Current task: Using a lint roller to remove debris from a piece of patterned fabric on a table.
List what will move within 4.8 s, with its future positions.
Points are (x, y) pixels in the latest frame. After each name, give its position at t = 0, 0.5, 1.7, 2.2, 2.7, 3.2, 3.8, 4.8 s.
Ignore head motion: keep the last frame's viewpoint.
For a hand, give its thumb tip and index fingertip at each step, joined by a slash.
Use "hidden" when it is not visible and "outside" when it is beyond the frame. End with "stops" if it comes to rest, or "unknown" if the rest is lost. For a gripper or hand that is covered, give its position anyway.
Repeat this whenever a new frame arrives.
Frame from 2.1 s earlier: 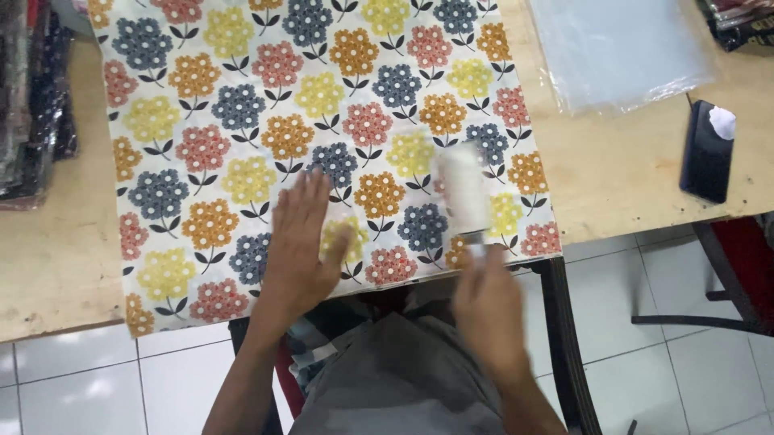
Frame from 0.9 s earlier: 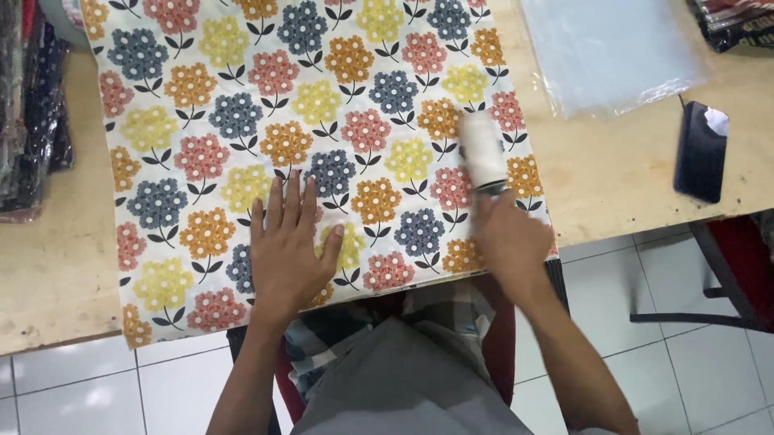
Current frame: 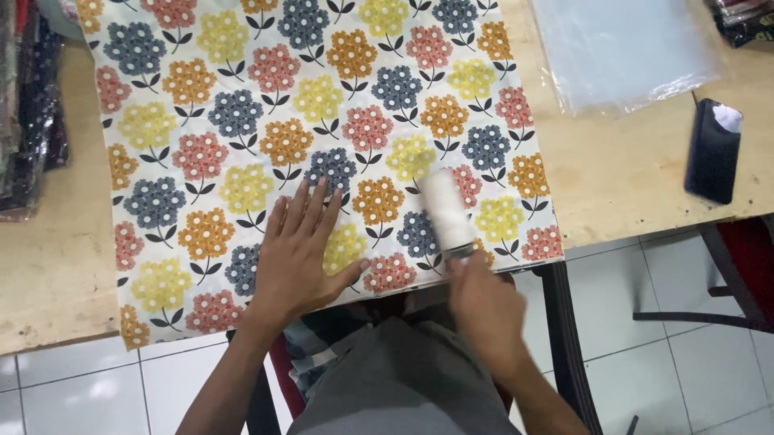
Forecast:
white lint roller: (447, 217) (576, 196) (554, 194) (376, 128) (511, 93) (352, 97) (461, 53) (368, 49)
left hand: (368, 260)/(339, 188) (368, 261)/(337, 188) (374, 248)/(357, 183) (346, 115)/(334, 76) (353, 119)/(336, 74) (337, 102)/(313, 59) (334, 104)/(309, 61) (299, 90)/(267, 47)
right hand: (455, 261)/(465, 276) (565, 236)/(567, 253) (542, 238)/(546, 247) (389, 173)/(404, 189) (506, 128)/(524, 149) (368, 140)/(384, 147) (466, 99)/(479, 106) (378, 101)/(401, 100)

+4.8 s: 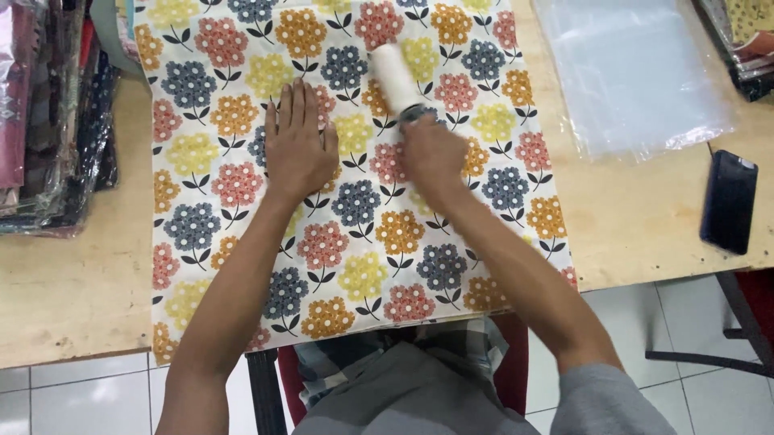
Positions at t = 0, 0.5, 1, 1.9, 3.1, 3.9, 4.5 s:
white lint roller: (398, 86) (515, 55) (397, 115) (506, 90) (490, 70) (504, 198) (554, 223)
left hand: (333, 122)/(306, 82) (331, 121)/(304, 81) (355, 137)/(332, 92) (367, 147)/(334, 98) (334, 102)/(316, 69) (236, 207)/(195, 174) (204, 279)/(163, 271)
right hand: (404, 134)/(426, 134) (512, 86)/(525, 105) (405, 160)/(425, 169) (500, 136)/(512, 151) (491, 111)/(501, 131) (505, 238)/(519, 226) (545, 261)/(559, 265)

